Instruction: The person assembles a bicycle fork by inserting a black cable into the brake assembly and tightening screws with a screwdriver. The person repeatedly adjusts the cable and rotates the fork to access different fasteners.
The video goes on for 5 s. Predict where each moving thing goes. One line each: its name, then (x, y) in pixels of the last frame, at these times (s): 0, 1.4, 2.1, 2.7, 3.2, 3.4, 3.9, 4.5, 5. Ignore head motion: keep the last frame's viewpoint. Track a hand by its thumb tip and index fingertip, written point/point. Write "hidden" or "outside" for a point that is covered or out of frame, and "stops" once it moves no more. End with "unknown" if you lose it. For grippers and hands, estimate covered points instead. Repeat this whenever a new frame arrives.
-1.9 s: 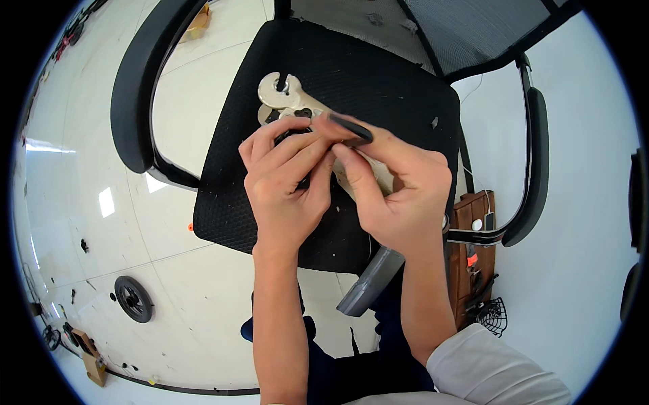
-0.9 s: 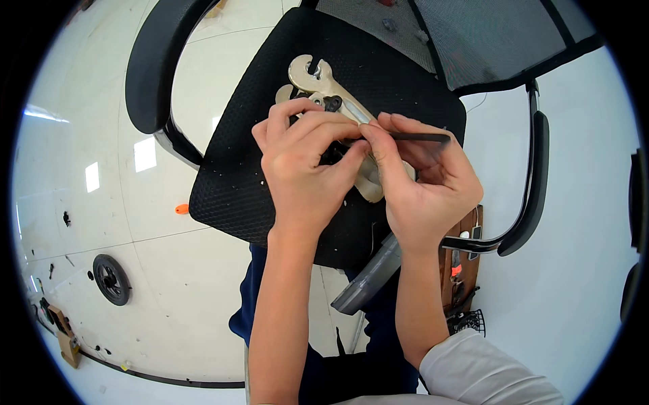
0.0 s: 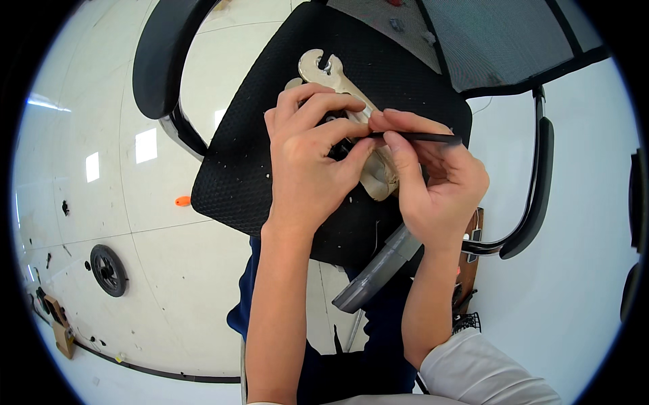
gold bicycle fork with brake caliper: (375, 157) (387, 156) (364, 156) (379, 152) (395, 141) (392, 139) (385, 136) (381, 144) (388, 134)
black hex key: (416, 137) (402, 128) (386, 159) (392, 150) (411, 92) (410, 96) (428, 98) (422, 130) (436, 100)
left hand: (360, 139)/(361, 127) (363, 137)/(370, 125) (303, 128)/(293, 115) (339, 145)/(330, 135) (368, 133)/(346, 118) (359, 135)/(340, 121) (367, 141)/(343, 123) (375, 141)/(340, 134) (378, 134)/(348, 124)
right hand: (392, 135)/(394, 114) (479, 157)/(448, 138) (425, 128)/(414, 132) (454, 122)/(433, 113) (459, 76)/(443, 59) (449, 75)/(436, 63) (480, 70)/(461, 56) (480, 130)/(460, 117) (544, 113)/(480, 86)

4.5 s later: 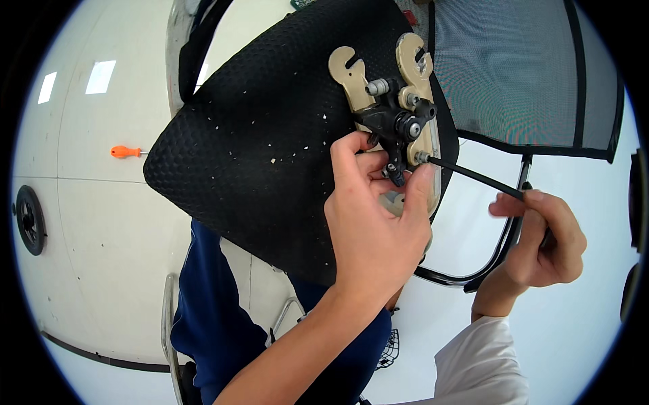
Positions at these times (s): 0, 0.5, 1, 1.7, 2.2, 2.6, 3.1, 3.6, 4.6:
gold bicycle fork with brake caliper: (430, 172) (437, 164) (442, 161) (443, 152) (442, 160) (445, 156) (431, 160) (415, 156) (428, 161)
black hex key: (482, 179) (500, 157) (500, 146) (501, 143) (503, 149) (505, 158) (489, 146) (498, 157) (507, 160)
left hand: (426, 167)/(382, 141) (427, 159)/(394, 133) (433, 162)/(401, 128) (445, 163)/(412, 127) (434, 160)/(404, 124) (441, 161)/(409, 124) (432, 163)/(399, 128) (403, 158)/(377, 128) (417, 155)/(383, 126)
right hand: (530, 201)/(529, 188) (579, 212)/(539, 166) (568, 140)/(549, 149) (567, 158)/(562, 152) (579, 196)/(538, 163) (567, 164)/(540, 142) (538, 152)/(520, 125) (518, 200)/(500, 150) (538, 155)/(521, 150)

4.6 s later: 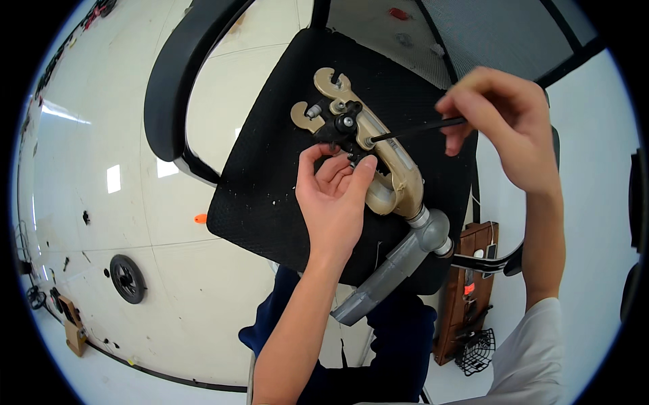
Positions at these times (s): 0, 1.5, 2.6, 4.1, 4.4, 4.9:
black hex key: (421, 128) (423, 131) (422, 127) (422, 124) (439, 122) (426, 115)
left hand: (371, 161)/(341, 150) (367, 162)/(340, 149) (366, 162)/(339, 146) (384, 160)/(350, 145) (387, 166)/(352, 146) (357, 153)/(354, 141)
right hand: (457, 98)/(441, 106) (470, 117)/(451, 110) (449, 68)/(442, 110) (462, 111)/(449, 105) (473, 64)/(460, 109) (479, 66)/(451, 98)

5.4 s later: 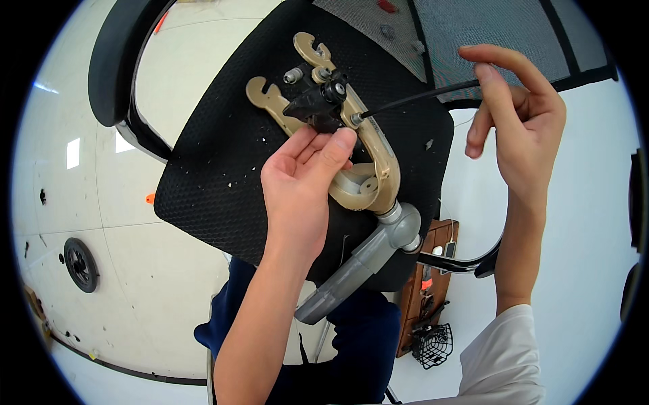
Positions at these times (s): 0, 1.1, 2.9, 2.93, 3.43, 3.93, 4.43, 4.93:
gold bicycle fork with brake caliper: (376, 145) (372, 131) (478, 237) (475, 244) (453, 291) (452, 304) (468, 269) (467, 273)
black hex key: (424, 95) (403, 62) hidden hidden hidden hidden (468, 341) (474, 348)
left hand: (349, 137)/(343, 122) (360, 85)/(318, 69) (457, 287)/(487, 282) (458, 292)/(486, 287) (445, 324)/(466, 316) (441, 329)/(460, 321) (457, 315)/(473, 303) (454, 316)/(471, 312)
right hand: (482, 75)/(459, 55) (437, 50)/(424, 66) (486, 295)/(481, 282) (485, 298)/(480, 284) (483, 289)/(477, 277) (480, 287)/(475, 275) (474, 320)/(468, 307) (449, 330)/(454, 326)

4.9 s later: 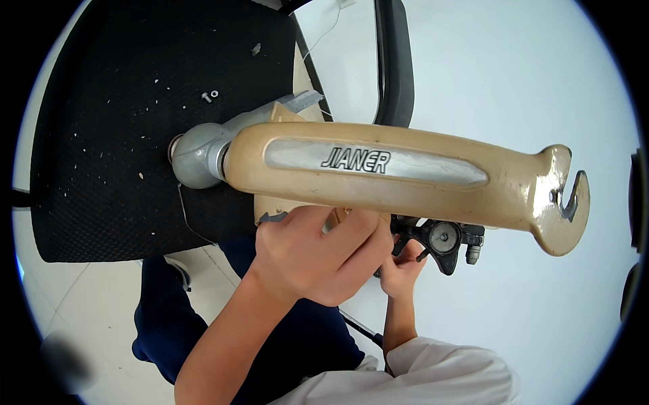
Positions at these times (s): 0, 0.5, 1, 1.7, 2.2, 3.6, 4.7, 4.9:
gold bicycle fork with brake caliper: (340, 165) (329, 126) (244, 30) (254, 38) (255, 37) (247, 37) (246, 33) (242, 30)
black hex key: (422, 255) (433, 245) (373, 184) (377, 182) (389, 195) (374, 179) (388, 163) (395, 173)
left hand: (351, 230)/(372, 217) (354, 204)/(369, 188) (310, 114)/(316, 80) (305, 112)/(311, 80) (317, 117)/(312, 79) (314, 117)/(321, 85) (308, 112)/(315, 80) (306, 106)/(310, 80)
right hand: (379, 245)/(383, 238) (408, 245)/(398, 232) (402, 202)/(397, 241) (417, 222)/(404, 209) (411, 248)/(407, 212) (408, 220)/(396, 224) (425, 238)/(411, 207) (441, 226)/(419, 204)

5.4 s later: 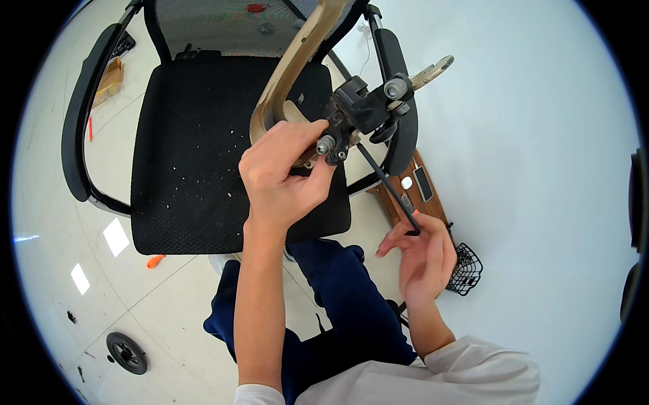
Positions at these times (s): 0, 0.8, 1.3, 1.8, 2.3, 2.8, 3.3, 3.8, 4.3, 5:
gold bicycle fork with brake caliper: (279, 106) (353, 182) (356, 187) (258, 128) (173, 98) (191, 153) (185, 157) (188, 178) (209, 207) (219, 237)
black hex key: (389, 188) (418, 262) (448, 273) (352, 290) (328, 263) (309, 233) (313, 246) (299, 230) (262, 250) (277, 278)
left hand: (322, 149)/(324, 128) (366, 220)/(372, 203) (364, 228)/(373, 216) (308, 173)/(307, 148) (156, 87)/(145, 76) (207, 163)/(183, 159) (124, 225)/(150, 151) (152, 56)/(133, 70) (166, 109)/(153, 109) (162, 147)/(154, 143)
right hand: (427, 231)/(401, 218) (437, 237)/(419, 235) (412, 272)/(409, 262) (374, 268)/(365, 263) (350, 247)/(343, 244) (341, 233)/(325, 218) (329, 252)/(317, 240) (317, 240)/(311, 230) (284, 259)/(279, 248) (296, 284)/(295, 279)

